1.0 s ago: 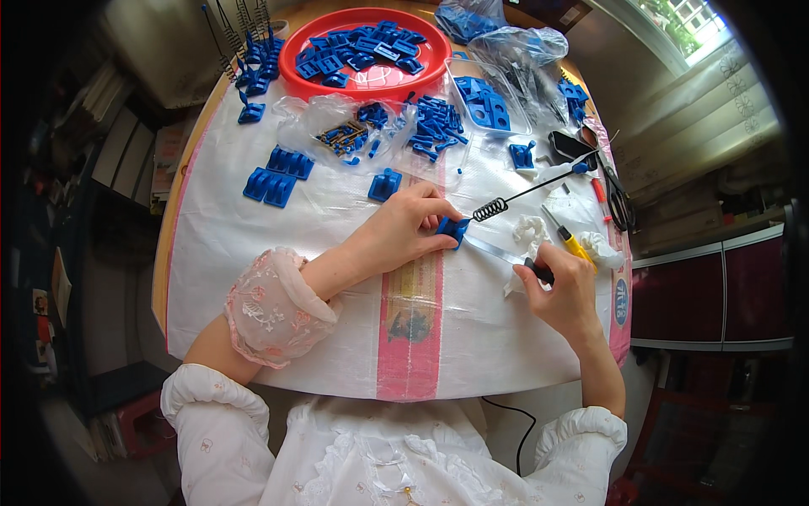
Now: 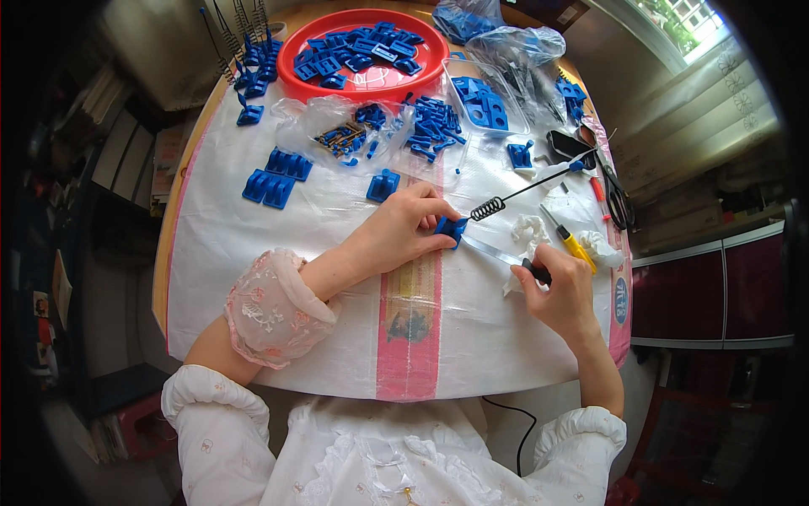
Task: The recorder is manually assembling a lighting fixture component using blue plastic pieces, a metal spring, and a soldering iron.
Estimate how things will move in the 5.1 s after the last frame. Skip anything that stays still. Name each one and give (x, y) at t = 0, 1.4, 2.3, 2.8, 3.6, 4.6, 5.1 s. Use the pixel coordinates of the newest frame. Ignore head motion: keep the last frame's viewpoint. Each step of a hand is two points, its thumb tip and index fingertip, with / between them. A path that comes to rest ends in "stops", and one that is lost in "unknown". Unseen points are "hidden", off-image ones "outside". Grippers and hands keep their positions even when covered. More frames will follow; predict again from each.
black-handled knife: hidden (511, 256) (597, 249) (622, 243) (606, 238) stops
crumpled white tissue: (526, 242) (526, 242) (526, 242) (526, 242) (526, 242) (506, 250) (487, 270)

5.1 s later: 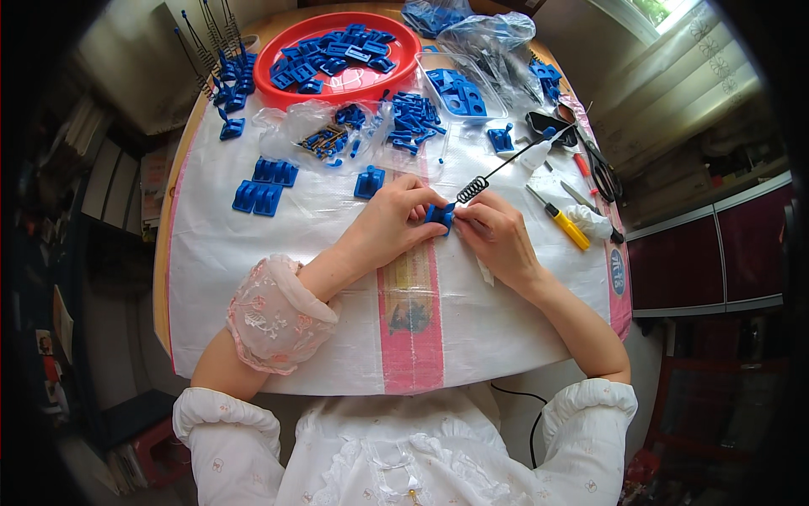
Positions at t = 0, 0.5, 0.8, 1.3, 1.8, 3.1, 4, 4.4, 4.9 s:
black coil antenna with blue base: (474, 188) (473, 189) (472, 188) (470, 188) (471, 189) (471, 189) (468, 186) (462, 186) (444, 191)
crumpled white tissue: (479, 253) (476, 266) (519, 238) (518, 232) (486, 235) (471, 239) (478, 234) (484, 241) (533, 217)
right hand: (459, 225)/(460, 216) (456, 245)/(457, 238) (504, 205)/(509, 200) (516, 246)/(512, 233) (474, 223)/(473, 219) (457, 240)/(455, 230) (458, 227)/(458, 218) (453, 238)/(457, 235) (503, 205)/(507, 203)

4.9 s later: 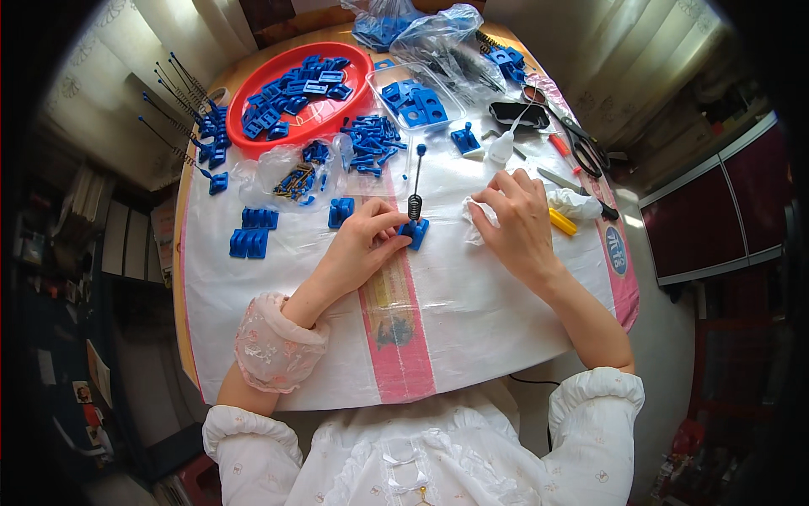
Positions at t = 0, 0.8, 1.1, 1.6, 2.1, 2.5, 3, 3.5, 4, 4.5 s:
black coil antenna with blue base: (415, 205) (418, 213) (422, 210) (426, 209) (430, 205) (434, 201) (443, 204) (419, 184) (426, 137) (437, 130)
crumpled white tissue: (480, 221) (502, 214) stops
left hand: (406, 243)/(416, 223) (405, 243)/(415, 228) (407, 241)/(414, 225) (410, 245)/(416, 223) (418, 245)/(413, 221) (422, 252)/(417, 213) (423, 250)/(414, 216) (424, 245)/(413, 211) (414, 230)/(408, 201) (404, 235)/(407, 209)
right hand: (476, 207)/(480, 204) (432, 243)/(442, 228) (439, 227)/(441, 218) (441, 223)/(441, 219) (445, 217)/(443, 213) (447, 216)/(444, 208) (450, 220)/(443, 177) (413, 163)/(399, 150) (436, 74)/(423, 74) (451, 67)/(434, 73)

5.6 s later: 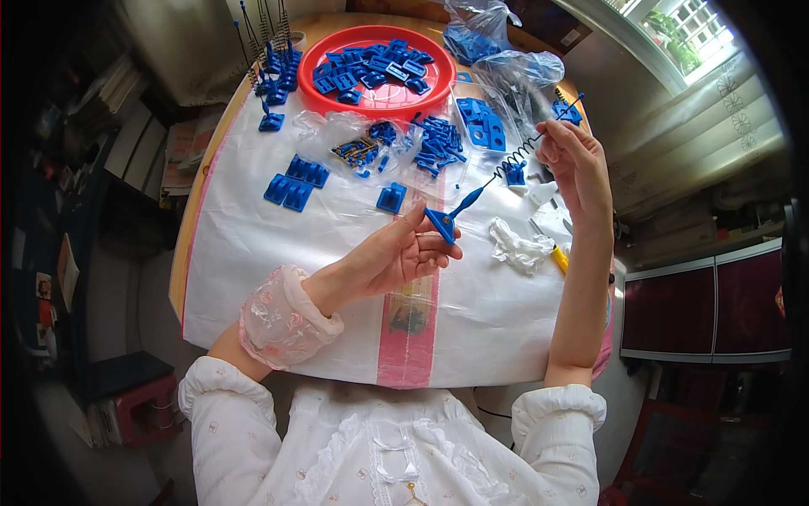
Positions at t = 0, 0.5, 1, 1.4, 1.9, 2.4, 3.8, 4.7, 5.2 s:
black coil antenna with blue base: (511, 162) (508, 160) (510, 162) (494, 151) (497, 157) (480, 191) (481, 192) (493, 173) (505, 163)
left hand: (412, 193)/(454, 232) (414, 196)/(455, 231) (446, 233)/(442, 204) (426, 211)/(398, 174) (434, 216)/(420, 178) (448, 235)/(459, 227) (453, 252)/(465, 235) (449, 238)/(451, 207) (417, 193)/(454, 207)
right hand: (553, 122)/(537, 127) (549, 122)/(533, 128) (545, 125)/(531, 126) (541, 130)/(527, 128) (542, 130)/(526, 126) (505, 149)/(491, 150) (502, 145)/(503, 156) (521, 134)/(523, 148) (541, 124)/(545, 142)

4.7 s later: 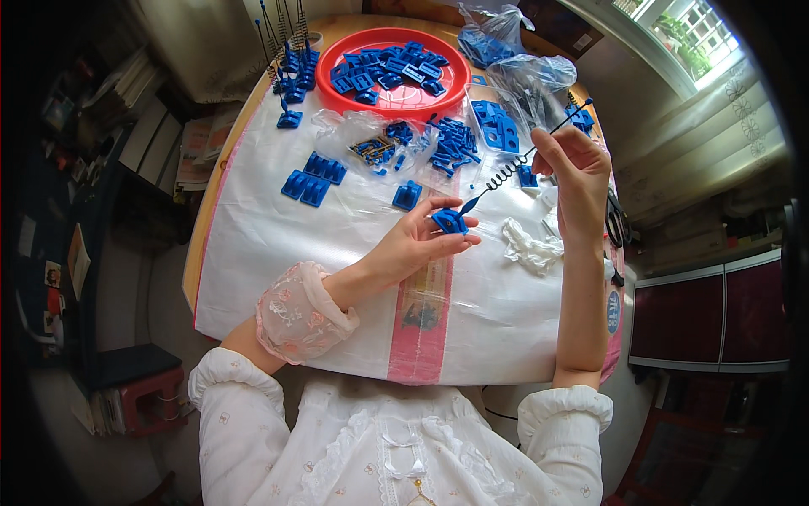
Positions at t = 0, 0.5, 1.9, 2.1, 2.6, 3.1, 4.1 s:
black coil antenna with blue base: (507, 172) (519, 162) (507, 171) (505, 171) (499, 193) (488, 204) (499, 187)
left hand: (462, 235)/(464, 205) (431, 190)/(468, 206) (426, 197)/(455, 217) (433, 206)/(452, 220) (435, 210)/(459, 221) (432, 211)/(459, 219) (435, 220)/(459, 226)
right hand: (535, 134)/(537, 148) (555, 125)/(558, 143) (538, 132)/(544, 151) (532, 133)/(540, 153) (531, 159)/(541, 180) (515, 178)/(532, 197) (545, 138)/(542, 134)

